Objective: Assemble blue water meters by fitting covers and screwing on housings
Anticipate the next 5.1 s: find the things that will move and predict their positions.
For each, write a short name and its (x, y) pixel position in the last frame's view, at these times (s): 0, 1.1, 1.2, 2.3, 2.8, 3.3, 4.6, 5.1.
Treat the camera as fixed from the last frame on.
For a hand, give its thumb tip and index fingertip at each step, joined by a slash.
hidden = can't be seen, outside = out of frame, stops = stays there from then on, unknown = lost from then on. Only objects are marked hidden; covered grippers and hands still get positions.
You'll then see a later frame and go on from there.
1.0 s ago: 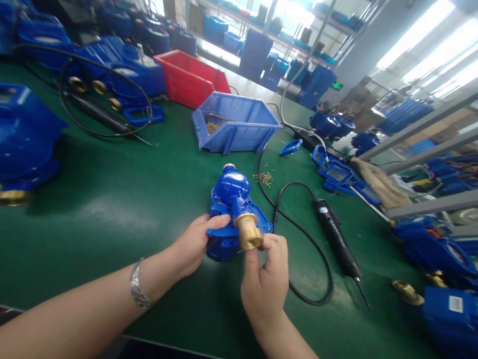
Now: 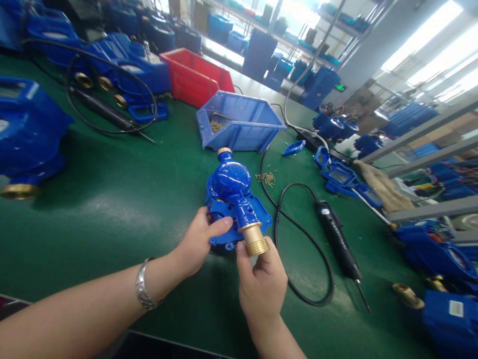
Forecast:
blue water meter with brass fittings: (235, 204) (254, 245) (255, 245) (258, 252) stops
black electric screwdriver: (339, 242) (458, 226) (461, 237) (367, 188) (424, 202) (430, 263) (444, 309) (363, 319)
left hand: (233, 215)/(227, 207) (253, 247)/(253, 242) (252, 245)/(255, 241) (253, 249)/(248, 236) (252, 248)/(252, 241) (253, 249)/(249, 239) (254, 249)/(247, 241) (254, 247)/(251, 239)
right hand: (243, 243)/(242, 245) (442, 223)/(454, 209) outside (308, 204)/(321, 192) (374, 209)/(393, 174) (358, 258)/(375, 241) (352, 339)/(342, 264) (342, 344)/(314, 291)

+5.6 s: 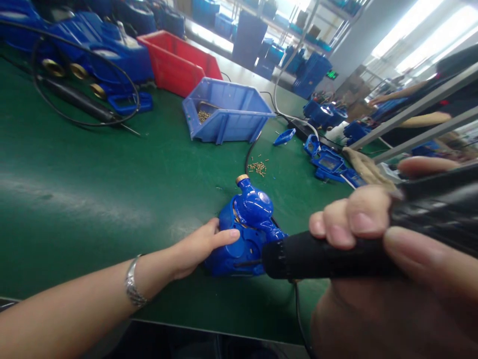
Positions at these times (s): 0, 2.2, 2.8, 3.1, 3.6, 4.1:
black electric screwdriver: hidden hidden (369, 234) (360, 201) (350, 166) (320, 168)

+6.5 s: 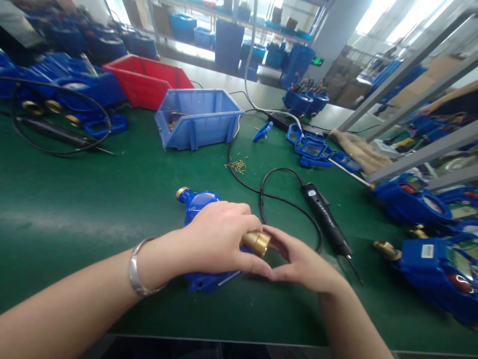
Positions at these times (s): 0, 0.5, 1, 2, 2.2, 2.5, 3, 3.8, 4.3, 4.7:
blue water meter with brass fittings: (213, 242) (218, 258) (224, 256) (254, 266) (255, 270) (254, 277) (237, 261) (214, 249) (209, 239) (216, 239)
left hand: (273, 274)/(254, 239) (206, 243)/(209, 235) (220, 259)/(222, 242) unknown
right hand: (265, 270)/(257, 226) (239, 255)/(230, 222) (245, 230)/(233, 217) (281, 249)/(258, 232) (284, 251)/(262, 231) (284, 259)/(259, 236) (262, 230)/(249, 232) (213, 248)/(230, 187) (212, 219)/(234, 180) (262, 217)/(257, 194)

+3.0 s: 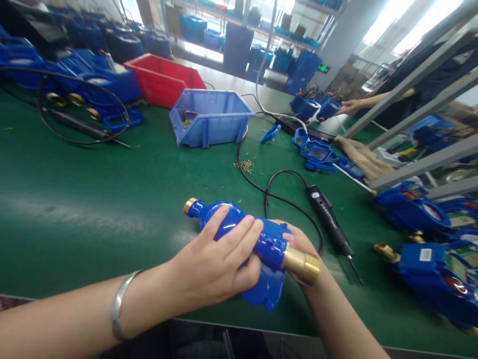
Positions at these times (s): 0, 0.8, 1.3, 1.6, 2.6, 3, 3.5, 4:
blue water meter with brass fittings: (250, 251) (229, 239) (224, 230) (229, 232) (223, 230) (224, 232) (226, 235) (231, 232)
left hand: (242, 263)/(253, 255) (221, 230)/(228, 212) (209, 276)/(227, 228) (211, 273)/(228, 224) (214, 274)/(226, 234) (219, 273)/(222, 239) (198, 228)/(201, 216) (231, 202)/(231, 195)
right hand: (274, 223)/(260, 226) (229, 238)/(243, 184) (229, 211)/(246, 178) (274, 212)/(267, 192) (201, 262)/(219, 238) (200, 262)/(221, 239) (219, 272)/(229, 239) (248, 200)/(243, 195)

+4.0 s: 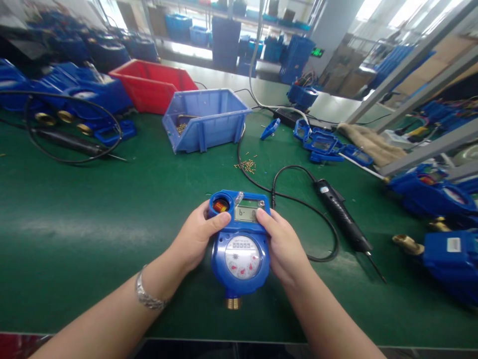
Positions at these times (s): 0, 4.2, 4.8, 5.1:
blue water meter with brass fittings: (451, 263) (412, 268) (248, 247) (247, 247)
left hand: (236, 213)/(236, 203) (242, 217)/(230, 191) (250, 230)/(235, 195) (246, 232)/(233, 196)
right hand: (255, 208)/(248, 202) (464, 275)/(440, 254) (273, 233)/(269, 217) (329, 155)/(336, 146)

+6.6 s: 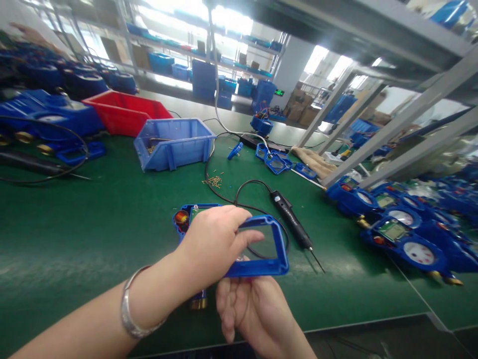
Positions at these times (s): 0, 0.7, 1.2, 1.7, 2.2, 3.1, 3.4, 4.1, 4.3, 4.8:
blue water meter with brass fittings: (193, 244) (193, 244) (193, 244) (193, 244) (193, 244) (200, 243) (201, 243) (206, 247) stops
blue meter cover with clear window: (250, 245) (241, 251) (238, 250) (229, 289) (223, 285) (206, 218) stops
left hand: (258, 230)/(248, 233) (240, 222)/(239, 227) (245, 227)/(240, 220) (229, 252)/(233, 251) (219, 257)/(218, 283) (160, 194)/(194, 206) (157, 196)/(192, 206) (198, 219)/(195, 207) stops
right hand: (246, 251)/(222, 291) (252, 260)/(230, 239) (246, 260)/(225, 244) (239, 298)/(239, 307) (200, 289)/(186, 281) (209, 227)/(199, 194) (210, 229)/(201, 197) (221, 193)/(207, 207) (214, 196)/(203, 207) (214, 197)/(203, 207)

